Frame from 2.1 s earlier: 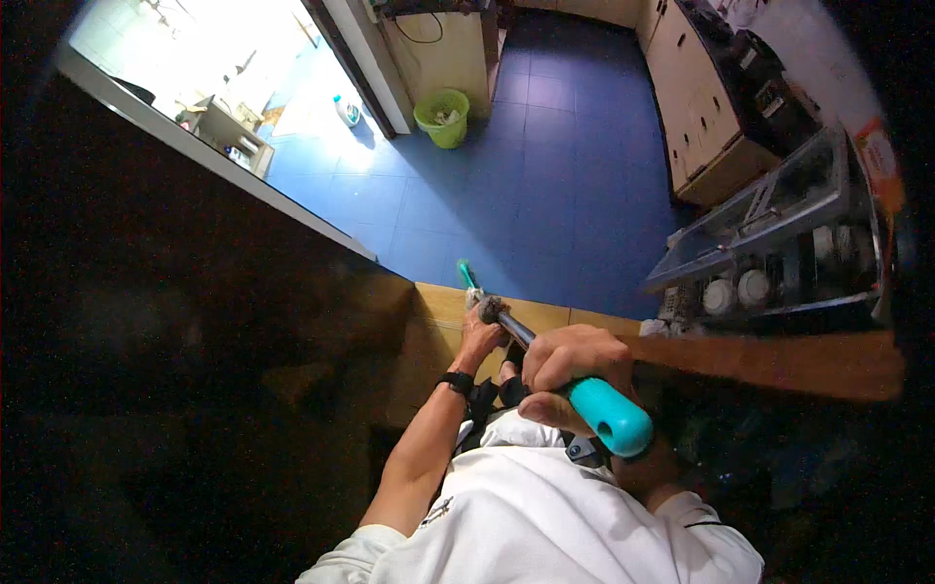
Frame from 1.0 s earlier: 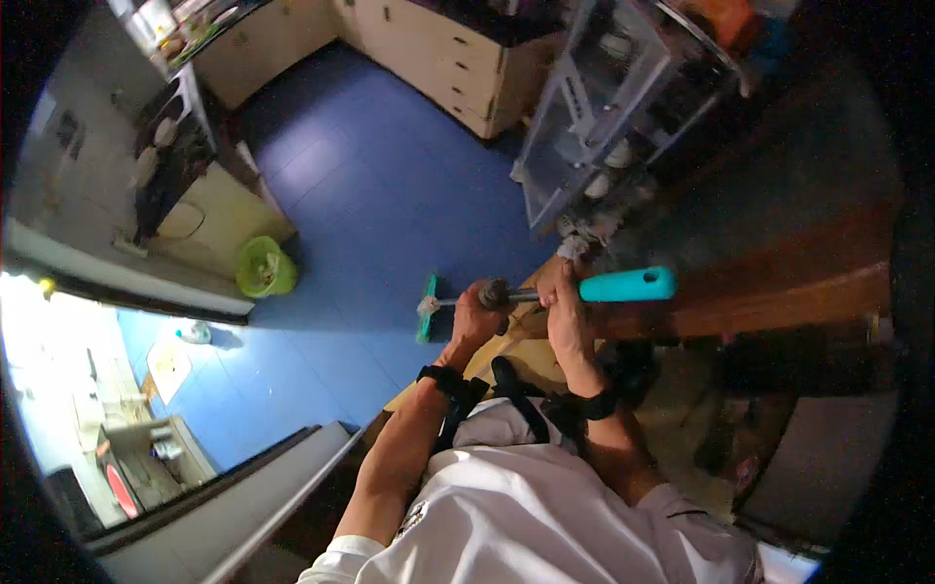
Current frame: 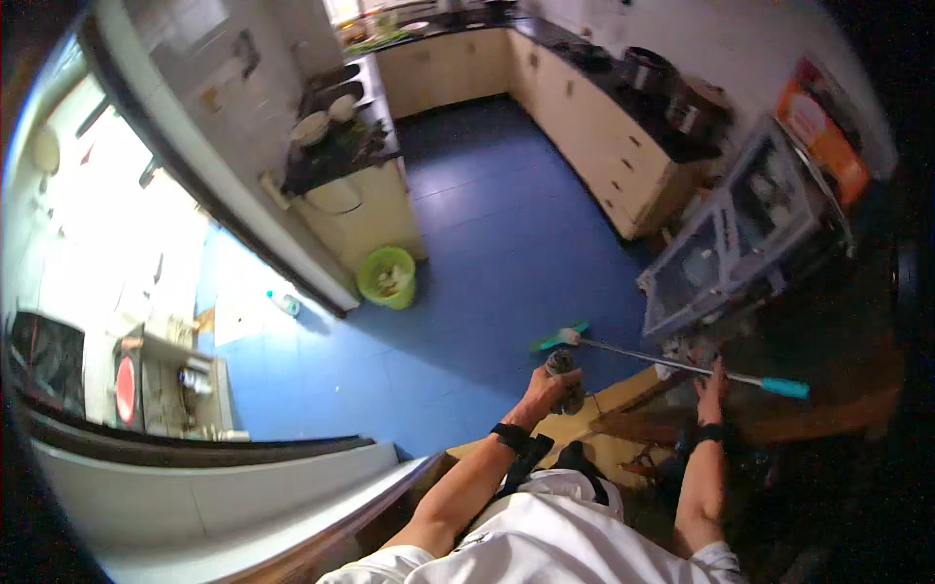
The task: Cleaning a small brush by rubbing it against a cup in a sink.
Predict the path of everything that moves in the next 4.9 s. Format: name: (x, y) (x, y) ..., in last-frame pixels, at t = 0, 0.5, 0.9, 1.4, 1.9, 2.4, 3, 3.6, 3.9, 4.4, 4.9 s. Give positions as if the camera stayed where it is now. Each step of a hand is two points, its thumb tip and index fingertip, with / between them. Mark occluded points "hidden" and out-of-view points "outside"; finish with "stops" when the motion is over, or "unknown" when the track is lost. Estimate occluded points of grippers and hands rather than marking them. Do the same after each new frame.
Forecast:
gray-brown rag: (564, 377) (449, 360) (388, 336) (340, 344) (274, 305) (225, 337) (180, 323) (181, 297) (163, 296) (143, 328) (128, 369)
left hand: (582, 370)/(575, 373) (431, 338)/(450, 334) (353, 324)/(377, 311) (313, 341)/(328, 331) (265, 295)/(279, 293) (214, 332)/(226, 333) (176, 317)/(178, 325) (180, 301)/(184, 294) (158, 295)/(164, 291) (142, 333)/(142, 331) (128, 379)/(129, 383)
right hand: (716, 363)/(717, 358) (525, 320)/(523, 324) (382, 338)/(363, 316) (350, 344)/(319, 336) (276, 302)/(280, 306) (214, 325)/(225, 338) (176, 315)/(179, 322) (179, 294)/(176, 290) (162, 294)/(162, 292) (142, 318)/(144, 322) (125, 354)/(126, 358)

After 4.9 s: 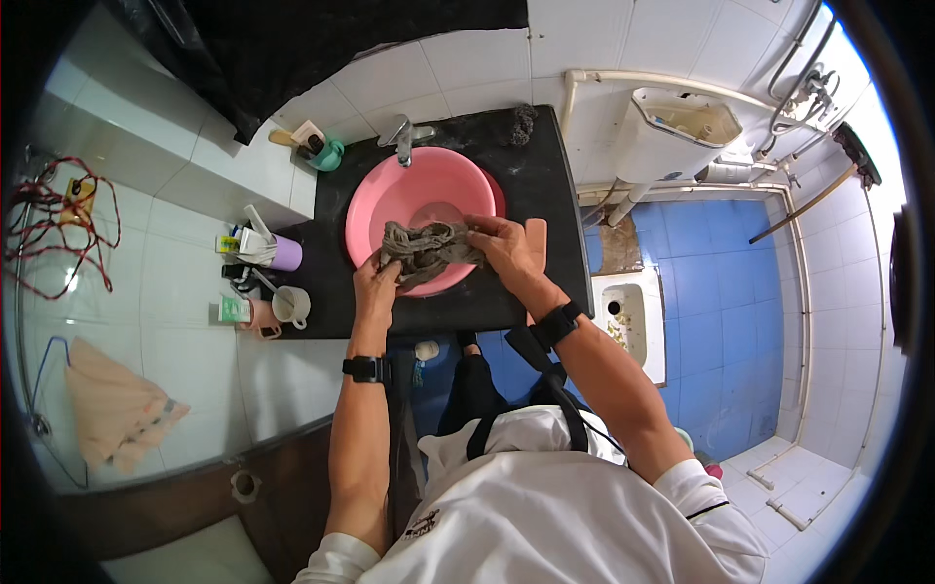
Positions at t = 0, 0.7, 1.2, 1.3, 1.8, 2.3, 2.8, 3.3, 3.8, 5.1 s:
gray-brown rag: (427, 250) (427, 248) (409, 232) (409, 231) (415, 235) (416, 239) (406, 250) (411, 229) stops
left hand: (398, 258)/(398, 245) (407, 258)/(425, 237) (410, 218)/(427, 226) (410, 215)/(426, 218) (407, 233)/(404, 235) (415, 227)/(428, 229) (397, 228)/(411, 239) (401, 207)/(417, 217) (407, 218)/(422, 233) (408, 221)/(422, 221)
right hand: (467, 234)/(461, 221) (443, 265)/(444, 259) (413, 221)/(409, 220) (417, 213)/(414, 211) (422, 254)/(430, 236) (425, 214)/(428, 214) (406, 242)/(410, 244) (429, 233)/(435, 223) (417, 223)/(420, 214) (423, 225)/(425, 217)

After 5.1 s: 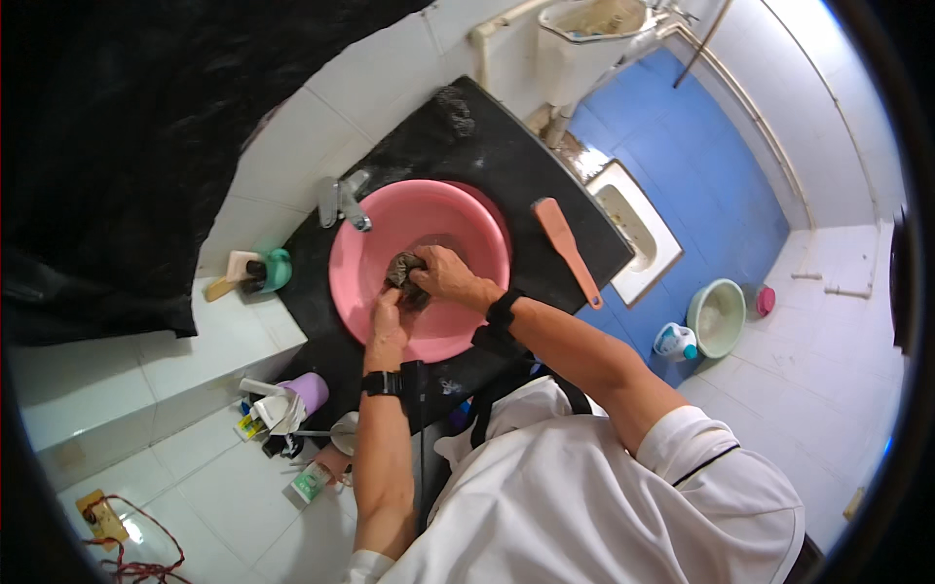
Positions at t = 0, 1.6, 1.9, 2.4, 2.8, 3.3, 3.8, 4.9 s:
gray-brown rag: (406, 279) (378, 282) (362, 302) (341, 329) (327, 347) (344, 373) hidden (335, 380)
orange long-handled scrub brush: (565, 251) (565, 251) (565, 251) (565, 251) (565, 251) (563, 240) (549, 234) (499, 204)
left hand: (395, 280)/(407, 269) (353, 280)/(385, 267) (361, 269)/(389, 259) (365, 294)/(383, 284) (301, 343)/(316, 326) (340, 364)/(328, 362) (336, 327)/(320, 319) (354, 318)/(344, 310)
right hand: (416, 274)/(411, 265) (368, 282)/(371, 280) (375, 274)/(380, 276) (370, 300)/(380, 304) (482, 254)/(483, 241) (561, 261)/(572, 239) (546, 253)/(558, 244) (483, 220)/(501, 225)

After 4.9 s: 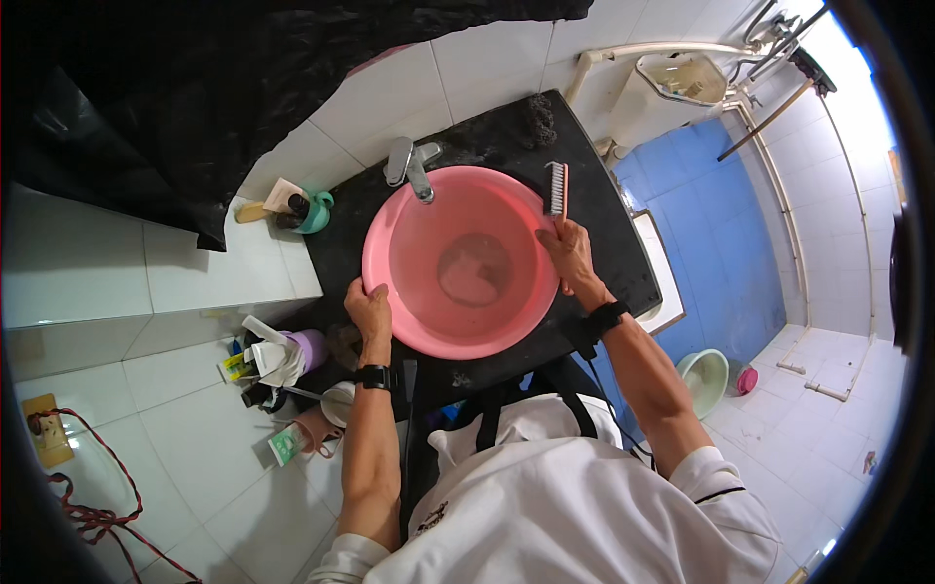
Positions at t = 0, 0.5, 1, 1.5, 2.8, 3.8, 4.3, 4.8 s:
pink plastic basin: (463, 263) (475, 291) (498, 310) (578, 309) (679, 374) (679, 373) (612, 349) (569, 336)
orange long-handled scrub brush: (560, 219) (585, 239) (615, 269) (693, 273) (741, 402) (753, 360) (717, 301) (657, 269)
left hand: (379, 286)/(371, 276) (383, 311)/(380, 301) (395, 327)/(388, 316) (469, 326)/(460, 314) (626, 348)/(621, 336) (608, 375)/(599, 370) (519, 366)/(510, 359) (464, 381)/(457, 378)
right hand: (539, 229)/(554, 239) (566, 258)/(569, 264) (592, 284)/(597, 296) (666, 285)/(662, 290) (721, 397)/(720, 418) (734, 363)/(729, 366) (697, 306)/(695, 318) (643, 283)/(644, 299)

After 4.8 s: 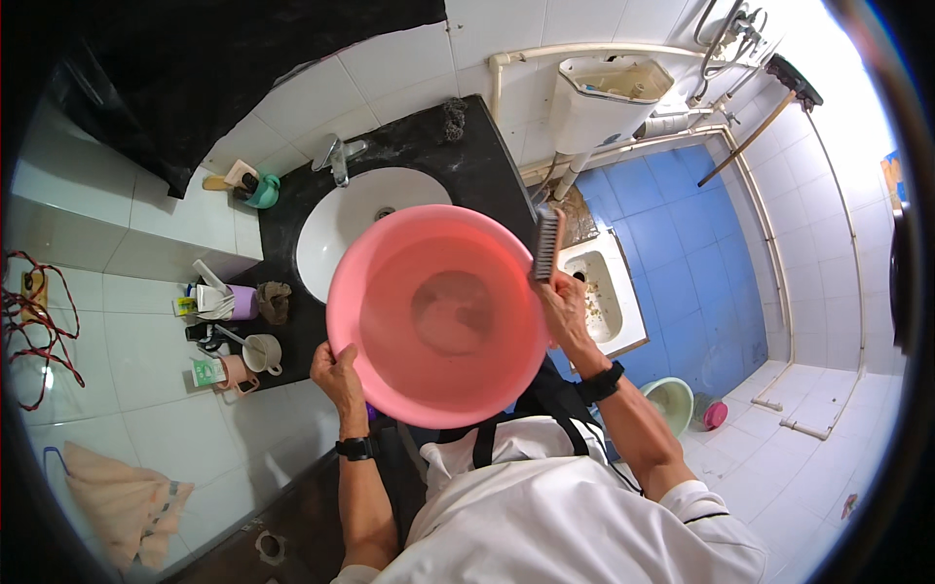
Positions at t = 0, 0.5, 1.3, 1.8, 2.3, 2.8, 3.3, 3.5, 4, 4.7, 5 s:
pink plastic basin: (440, 315) (424, 300) stops
orange long-handled scrub brush: (549, 263) (512, 232) (438, 138) (476, 131) (590, 95) (563, 72) (564, 72) (568, 69) (600, 75) (515, 199) (500, 173)
steel wool scourer: (454, 120) (454, 120) (454, 109) (467, 138) (576, 87) (581, 64) (565, 75) (572, 75) (578, 69) stops
left hand: (350, 346)/(345, 343) (343, 348)/(337, 347) (479, 253)/(459, 239) (479, 207)/(444, 191) (538, 214)/(512, 189) (534, 235)/(509, 212) (545, 231)/(522, 215) (540, 233)/(518, 216) (508, 234)/(490, 220) (379, 332)/(384, 335) (375, 164)/(388, 161)
right hand: (533, 276)/(537, 294) (505, 246)/(512, 262) (456, 138)/(444, 134) (467, 157)/(472, 160) (569, 112)/(568, 109) (577, 79)/(570, 68) (576, 83)/(567, 79) (586, 78)/(571, 70) (611, 90)/(599, 76) (542, 214)/(524, 198) (530, 192)/(517, 173)

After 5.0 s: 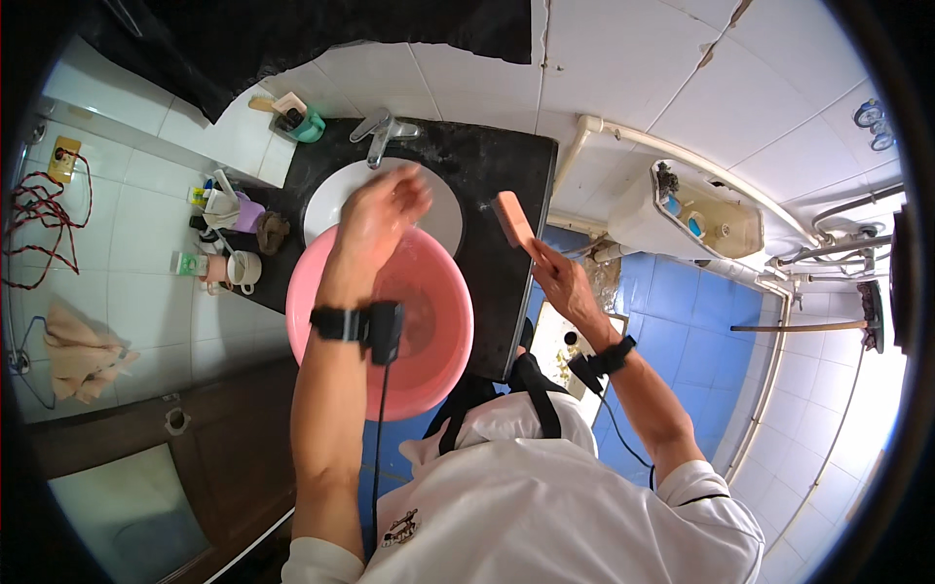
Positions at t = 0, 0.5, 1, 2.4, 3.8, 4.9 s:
orange long-handled scrub brush: (523, 235) (517, 168) (496, 154) (536, 203) (516, 236) (527, 239)
left hand: (391, 179)/(408, 179) (436, 239)/(433, 228) (452, 248)/(448, 230) (536, 277)/(530, 255) (551, 267)/(540, 255) (533, 259)/(523, 246)
right hand: (539, 271)/(541, 244) (518, 199)/(511, 175) (512, 187)/(503, 171) (548, 225)/(537, 210) (543, 248)/(532, 233) (554, 244)/(543, 225)

